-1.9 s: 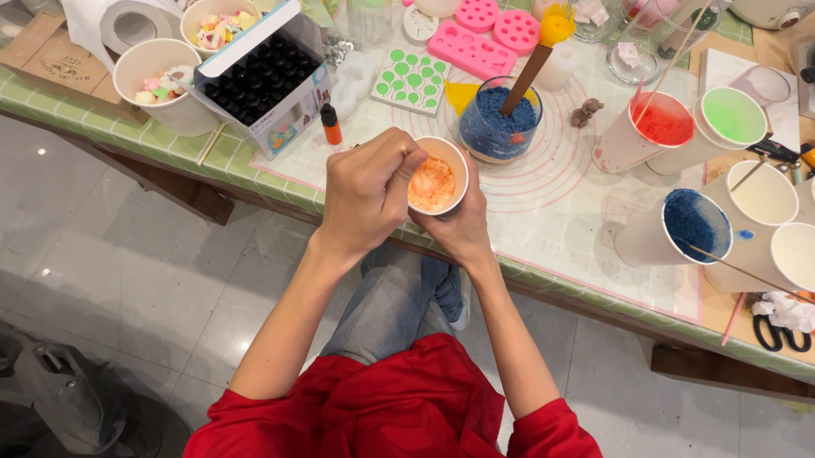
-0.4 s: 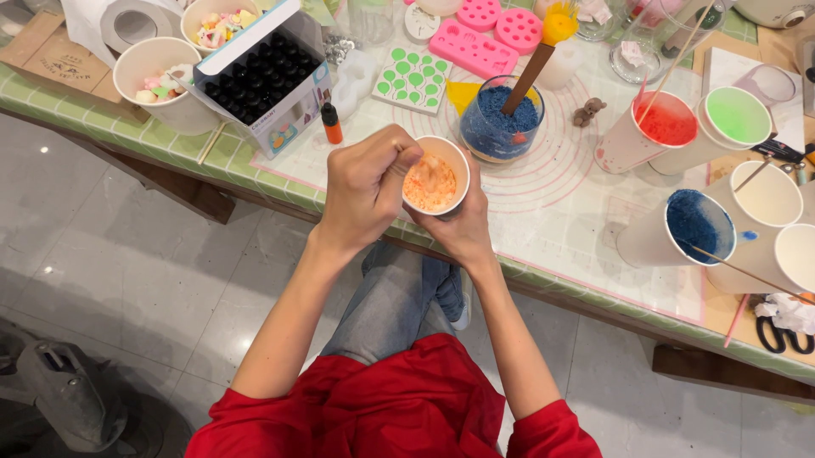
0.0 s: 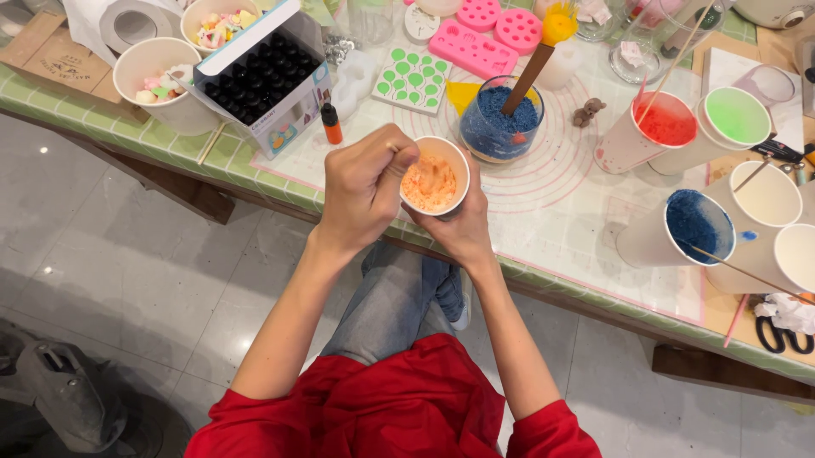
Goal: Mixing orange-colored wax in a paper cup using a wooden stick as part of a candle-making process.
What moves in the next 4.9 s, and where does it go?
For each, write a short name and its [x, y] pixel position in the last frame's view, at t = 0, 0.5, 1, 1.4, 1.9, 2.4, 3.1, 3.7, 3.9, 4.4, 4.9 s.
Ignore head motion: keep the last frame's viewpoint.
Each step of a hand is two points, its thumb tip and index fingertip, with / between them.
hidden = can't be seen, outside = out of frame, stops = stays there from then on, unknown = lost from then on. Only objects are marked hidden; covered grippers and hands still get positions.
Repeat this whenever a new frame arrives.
paper cup of orange wax: [432, 176] [432, 175] [432, 176] [432, 177] [431, 176] [432, 181] [494, 200] [625, 292] [624, 297] stops
thin wooden stirring stick: [415, 162] [420, 174] [419, 162] [419, 171] [423, 171] [401, 163] [456, 218] [606, 306] [613, 327] [613, 345] [612, 341]
left hand: [414, 143]/[406, 155] [421, 155]/[412, 164] [416, 148]/[406, 158] [421, 157]/[411, 168] [424, 164]/[414, 173] [399, 156]/[396, 162] [449, 209]/[451, 212] [605, 291]/[600, 296] [624, 321]/[626, 323] [625, 346]/[629, 351] [626, 342]/[616, 340]
right hand: [404, 200]/[448, 144] [403, 202]/[447, 145] [404, 202]/[448, 145] [403, 202]/[449, 143] [403, 204]/[448, 144] [406, 197]/[449, 143] [451, 216]/[510, 173] [585, 302]/[658, 268] [582, 312]/[650, 269] [578, 317]/[647, 277] [580, 316]/[648, 278]

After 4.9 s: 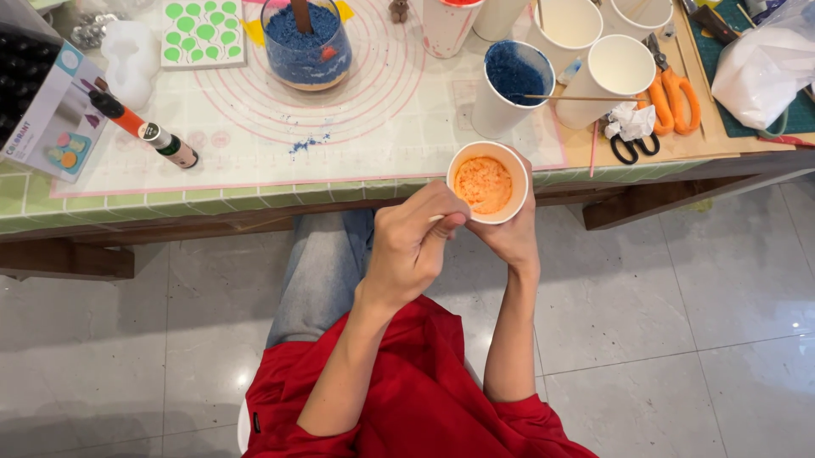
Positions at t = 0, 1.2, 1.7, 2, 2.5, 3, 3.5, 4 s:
thin wooden stirring stick: [455, 212] [428, 187] [444, 210] [434, 202] [445, 208] [439, 192] [462, 172] [472, 151]
left hand: [465, 208]/[458, 210] [424, 186]/[434, 197] [451, 205]/[454, 212] [442, 199]/[446, 206] [451, 202]/[452, 214] [440, 183]/[433, 192] [459, 160]/[457, 163] [471, 145]/[470, 149]

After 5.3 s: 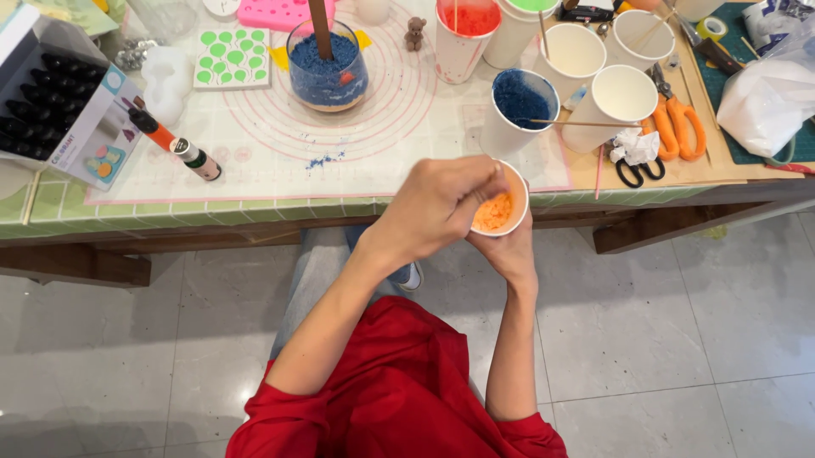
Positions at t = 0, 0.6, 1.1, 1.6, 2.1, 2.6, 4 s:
thin wooden stirring stick: [490, 186] [479, 191] [469, 196] [470, 210] [461, 210] [461, 205] hidden
left hand: [492, 176]/[489, 177] [485, 211]/[484, 204] [478, 183]/[465, 183] [492, 196]/[490, 197] [493, 184]/[495, 183] [484, 171]/[486, 170] [479, 172]/[484, 167]
right hand: [456, 220]/[494, 169] [458, 218]/[482, 180] [459, 219]/[483, 178] [458, 219]/[481, 181] [454, 220]/[485, 176] stops

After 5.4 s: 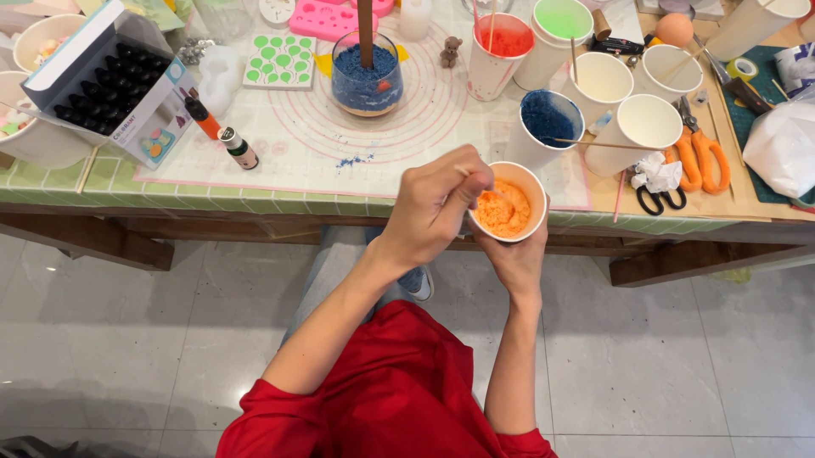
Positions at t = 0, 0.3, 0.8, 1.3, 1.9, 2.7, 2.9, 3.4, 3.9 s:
paper cup of orange wax: [508, 202] [507, 201] [496, 200] [484, 202] [473, 202] [477, 200] [474, 201] [477, 199] [483, 198]
thin wooden stirring stick: [476, 186] [466, 184] [421, 177] [438, 206] [418, 209] [459, 215] [450, 212] [440, 201] [466, 219]
left hand: [487, 180]/[485, 195] [461, 173]/[462, 188] [368, 146]/[394, 164] [412, 186]/[423, 205] [403, 215]/[415, 220] [460, 216]/[462, 213] [445, 199]/[443, 201] [434, 196]/[435, 198] [465, 216]/[465, 216]
right hand: [469, 219]/[513, 182] [472, 220]/[514, 183] [461, 218]/[505, 182] [451, 221]/[491, 184] [449, 216]/[492, 176] stops

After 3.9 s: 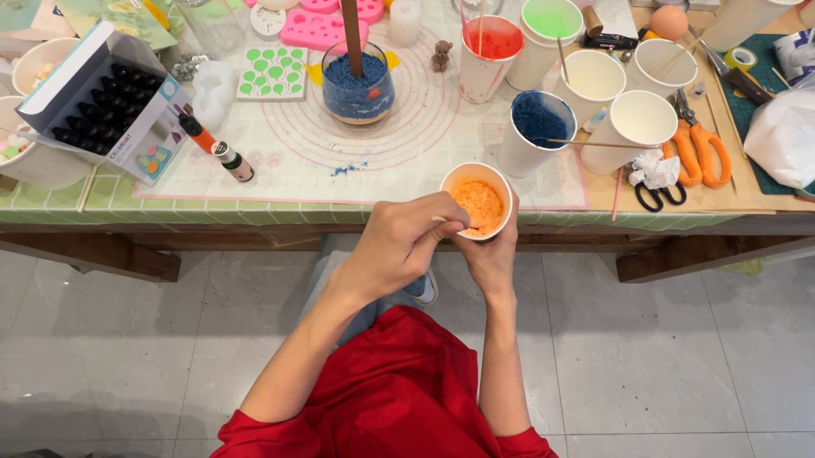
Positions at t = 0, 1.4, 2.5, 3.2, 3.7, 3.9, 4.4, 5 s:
paper cup of orange wax: [476, 201] [475, 205] [483, 218] [480, 214] [485, 208] [477, 211] stops
thin wooden stirring stick: [455, 224] hidden hidden hidden [468, 212] [458, 187] [473, 201] [472, 208]
left hand: [454, 222]/[454, 221] [475, 209]/[490, 201] [483, 220]/[492, 206] [462, 186]/[464, 180] [442, 222]/[463, 213] [443, 189]/[449, 182] [462, 210]/[475, 198] [460, 218]/[479, 209]
right hand: [443, 222]/[487, 180] [444, 222]/[481, 185] [456, 224]/[489, 189] [443, 224]/[478, 187] [447, 219]/[491, 187] [441, 223]/[473, 188] [440, 221]/[473, 185] [450, 216]/[484, 189]

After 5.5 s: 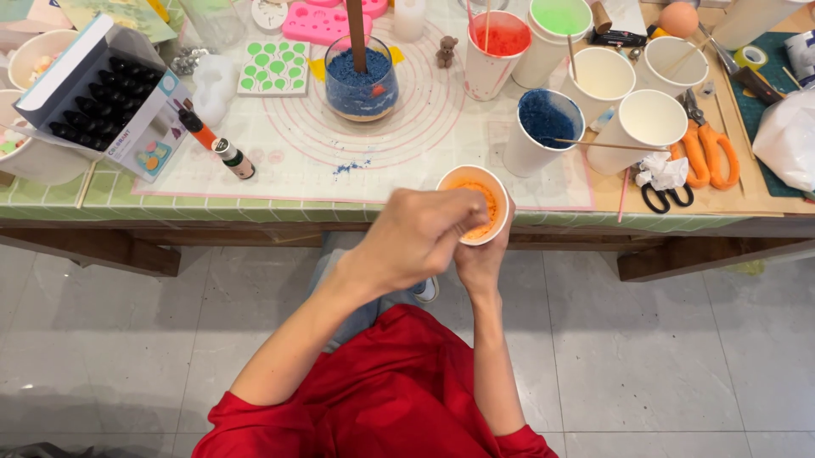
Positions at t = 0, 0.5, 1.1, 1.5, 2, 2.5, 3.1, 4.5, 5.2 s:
paper cup of orange wax: [474, 205] [475, 203] [527, 203] [518, 206] [519, 215] [527, 231] [516, 231] [519, 234] [527, 234]
thin wooden stirring stick: [469, 210] [458, 210] [491, 200] [479, 240] [472, 254] [496, 249] [477, 258] [487, 262] [488, 266]
left hand: [461, 216]/[465, 208] [460, 203]/[455, 206] [506, 212]/[502, 201] [475, 233]/[473, 227] [470, 249]/[468, 249] [497, 252]/[498, 250] [478, 243]/[472, 251] [487, 249]/[480, 254] [492, 256]/[489, 264]
right hand: [447, 218]/[487, 187] [440, 221]/[487, 185] [492, 212]/[536, 189] [485, 223]/[528, 194] [484, 233]/[526, 203] [492, 244]/[546, 211] [484, 244]/[539, 208] [482, 245]/[540, 215] [484, 245]/[543, 216]

